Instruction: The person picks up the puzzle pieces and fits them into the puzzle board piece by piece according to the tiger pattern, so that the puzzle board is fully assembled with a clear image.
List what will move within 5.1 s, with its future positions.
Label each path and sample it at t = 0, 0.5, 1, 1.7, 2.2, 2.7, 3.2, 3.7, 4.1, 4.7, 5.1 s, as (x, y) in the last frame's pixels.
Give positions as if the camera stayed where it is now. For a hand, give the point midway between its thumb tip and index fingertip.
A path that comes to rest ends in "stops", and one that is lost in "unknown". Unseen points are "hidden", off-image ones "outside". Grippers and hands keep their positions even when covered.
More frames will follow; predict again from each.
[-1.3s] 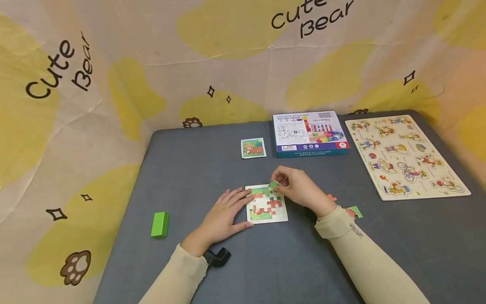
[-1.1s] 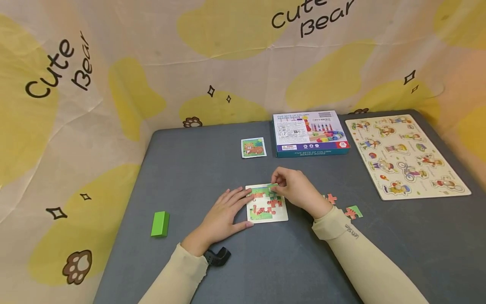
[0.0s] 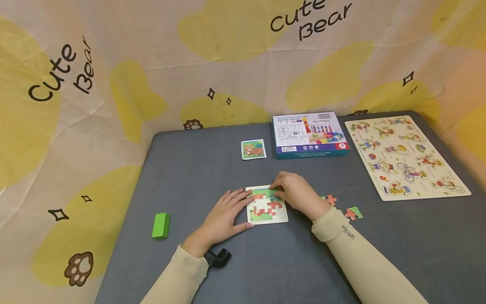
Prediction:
right hand: (270, 194) (270, 194) (272, 197) (270, 197) (272, 196) (271, 210) stops

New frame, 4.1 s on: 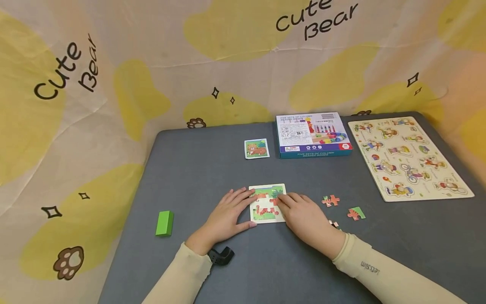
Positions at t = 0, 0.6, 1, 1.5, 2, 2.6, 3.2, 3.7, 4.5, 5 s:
right hand: (277, 209) (278, 211) (277, 211) (275, 208) (273, 208) (276, 208) (277, 203) (278, 202) (317, 196) (324, 199)

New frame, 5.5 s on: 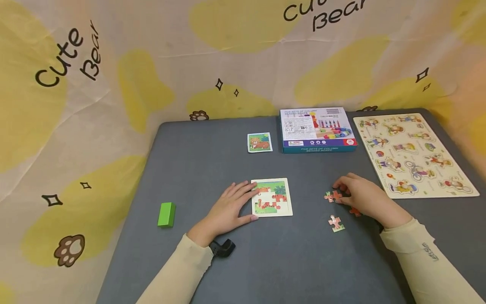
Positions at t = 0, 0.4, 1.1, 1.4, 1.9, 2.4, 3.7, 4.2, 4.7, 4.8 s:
orange tiger body puzzle piece: (333, 196) (329, 196) (307, 185) (295, 192) (274, 193) (269, 195) (271, 199) stops
right hand: (333, 197) (330, 198) (304, 187) (290, 190) (271, 193) (265, 197) (299, 213) (327, 224) stops

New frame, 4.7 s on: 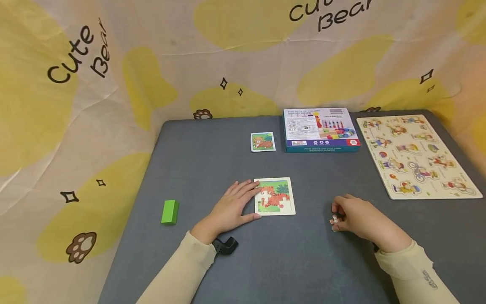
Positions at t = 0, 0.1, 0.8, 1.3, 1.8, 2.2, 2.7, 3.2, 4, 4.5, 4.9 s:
tiger face puzzle piece: (336, 221) (334, 223) (302, 190) (283, 192) (266, 194) stops
right hand: (331, 223) (331, 225) (299, 192) (281, 192) (264, 196) (262, 196) (261, 197) (262, 205) (262, 204) (314, 201) (352, 211)

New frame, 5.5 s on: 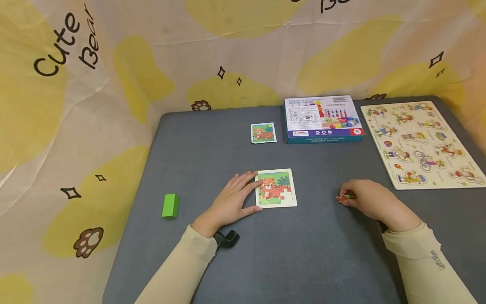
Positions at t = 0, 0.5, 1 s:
orange and green corner puzzle piece: (345, 198) (315, 191) (295, 194)
right hand: (340, 204) (309, 193) (292, 194)

